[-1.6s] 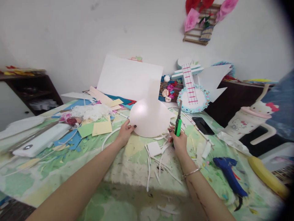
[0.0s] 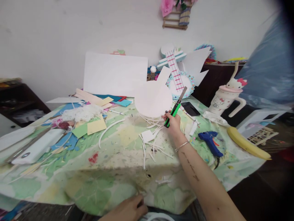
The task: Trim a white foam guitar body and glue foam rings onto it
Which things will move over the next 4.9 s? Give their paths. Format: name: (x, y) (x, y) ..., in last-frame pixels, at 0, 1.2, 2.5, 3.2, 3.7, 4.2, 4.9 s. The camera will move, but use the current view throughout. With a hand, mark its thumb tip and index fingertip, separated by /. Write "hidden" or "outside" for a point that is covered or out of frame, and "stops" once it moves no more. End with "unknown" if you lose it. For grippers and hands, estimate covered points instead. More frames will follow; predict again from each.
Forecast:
white foam guitar body: (154, 98) (158, 97) (164, 96) (169, 95) (172, 93) (177, 92) (170, 95)
green utility knife: (175, 109) (179, 109) (183, 111) (186, 111) (189, 111) (192, 112) (187, 111)
small white foam square: (147, 136) (147, 136) (148, 132) (125, 119) stops
bunch of white foam strips: (155, 216) (150, 179) (138, 124) (117, 117) stops
left hand: outside/(148, 212) (157, 178)/(151, 178) (153, 145)/(160, 139) (169, 151)/(172, 154) (149, 127)/(150, 119) (149, 116)/(150, 117) (160, 129)/(160, 120)
right hand: (166, 112)/(170, 111) (169, 111)/(172, 112) (174, 111)/(177, 111) (176, 109)/(180, 111) (180, 109)/(183, 111) (182, 108)/(185, 112) (178, 109)/(182, 111)

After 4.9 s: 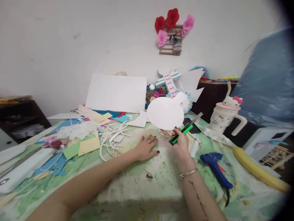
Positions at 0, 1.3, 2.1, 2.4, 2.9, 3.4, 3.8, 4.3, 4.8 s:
white foam guitar body: (166, 112) (143, 117) (144, 116) (143, 116) (140, 111) (128, 110) (136, 112) (140, 116) (140, 117)
green utility knife: (185, 130) (163, 122) (164, 123) (163, 123) (156, 128) (161, 115) (139, 123) (142, 128) (143, 128)
left hand: (157, 150)/(157, 138) (133, 125)/(133, 123) (133, 125)/(133, 123) (132, 125)/(133, 123) (140, 125)/(139, 121) (120, 115)/(120, 117) (129, 122)/(130, 120) (135, 127)/(137, 126) (135, 128)/(136, 128)
right hand: (174, 128)/(179, 129) (155, 127)/(159, 124) (156, 128)/(159, 125) (156, 127)/(159, 125) (149, 128)/(151, 127) (156, 120)/(156, 120) (144, 131)/(142, 120) (142, 132)/(141, 122) (143, 131)/(143, 122)

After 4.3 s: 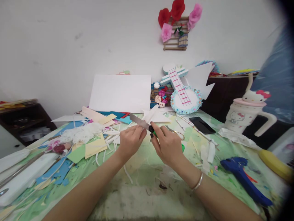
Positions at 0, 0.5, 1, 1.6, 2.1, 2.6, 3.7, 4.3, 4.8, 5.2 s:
white foam guitar body: (149, 117) (150, 117) (151, 117) (149, 118) (149, 117) (150, 119) (148, 120) (148, 120) (146, 121) (148, 123)
left hand: (144, 129)/(146, 127) (144, 130)/(145, 131) (145, 131)/(146, 129) (142, 130)/(145, 124) (144, 129)/(143, 126) (147, 131)/(146, 131) (144, 132)/(141, 133) (143, 132)/(143, 132) (142, 131)/(141, 129) (144, 132)/(141, 136)
right hand: (152, 135)/(151, 124) (154, 133)/(152, 123) (155, 132)/(154, 123) (157, 129)/(155, 122) (156, 130)/(155, 124) (154, 133)/(153, 125) (152, 134)/(152, 128) (153, 133)/(152, 127) (154, 132)/(154, 127) (151, 135)/(151, 130)

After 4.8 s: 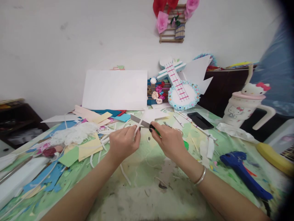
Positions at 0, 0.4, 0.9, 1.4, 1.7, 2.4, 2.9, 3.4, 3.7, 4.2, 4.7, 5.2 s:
white foam guitar body: (142, 119) (145, 120) (143, 120) (140, 127) (143, 121) (146, 122) (143, 121) (142, 121) (144, 122) (144, 122) (144, 121) (146, 120)
green utility knife: (154, 129) (150, 131) (153, 130) (154, 130) (151, 131) (148, 132) (154, 129) (152, 131) (150, 132) (152, 131) (156, 129) (149, 133)
left hand: (138, 130)/(137, 128) (141, 131)/(138, 135) (140, 132)/(139, 131) (140, 136)/(141, 131) (138, 131)/(135, 137) (141, 134)/(139, 140) (137, 133)/(138, 130) (137, 131)/(135, 136) (141, 134)/(137, 140) (140, 134)/(140, 135) (139, 136)/(139, 134) (141, 133)/(137, 141)
right hand: (151, 130)/(151, 125) (148, 133)/(148, 127) (151, 131)/(150, 127) (151, 131)/(151, 125) (149, 134)/(148, 126) (148, 135)/(147, 129) (152, 130)/(152, 125) (149, 134)/(149, 129) (148, 135)/(149, 130) (150, 133)/(150, 128) (153, 130)/(153, 126) (148, 136)/(148, 129)

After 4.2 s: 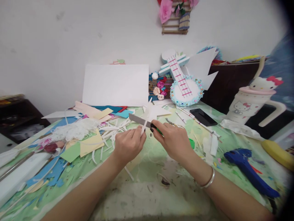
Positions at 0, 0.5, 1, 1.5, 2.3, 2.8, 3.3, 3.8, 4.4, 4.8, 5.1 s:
left hand: (143, 131)/(142, 131) (142, 132)/(141, 131) (144, 130)/(139, 137) (145, 130)/(141, 137) (139, 127)/(136, 135) (144, 130)/(140, 138) (143, 130)/(141, 130) (140, 127)/(136, 135) (145, 129)/(140, 134) stops

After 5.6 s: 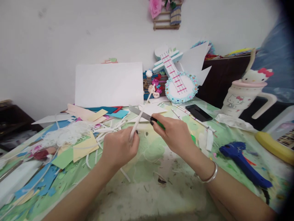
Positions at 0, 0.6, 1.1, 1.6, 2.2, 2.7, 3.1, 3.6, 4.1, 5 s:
white foam guitar body: (140, 115) (143, 113) (144, 113) (137, 109) (137, 118) (142, 122) (143, 123) (145, 120) stops
green utility knife: (155, 122) (147, 128) (149, 128) (150, 128) (178, 117) (175, 119) (175, 118) stops
curved white foam strip: hidden hidden hidden hidden (113, 120) (113, 142) (110, 143) (120, 148) stops
left hand: (135, 132)/(132, 138) (137, 131)/(134, 136) (138, 131)/(134, 135) (129, 126)/(126, 134) (120, 114)/(125, 116) (121, 117)/(122, 116) (116, 115)/(118, 118) (121, 118)/(122, 114) (121, 119)/(122, 119) (118, 119)/(119, 120)
right hand: (153, 123)/(153, 120) (147, 130)/(146, 125) (148, 130)/(147, 126) (148, 130)/(147, 125) (164, 115)/(169, 111) (164, 120)/(167, 116) (164, 119)/(168, 116) (165, 118)/(171, 116) stops

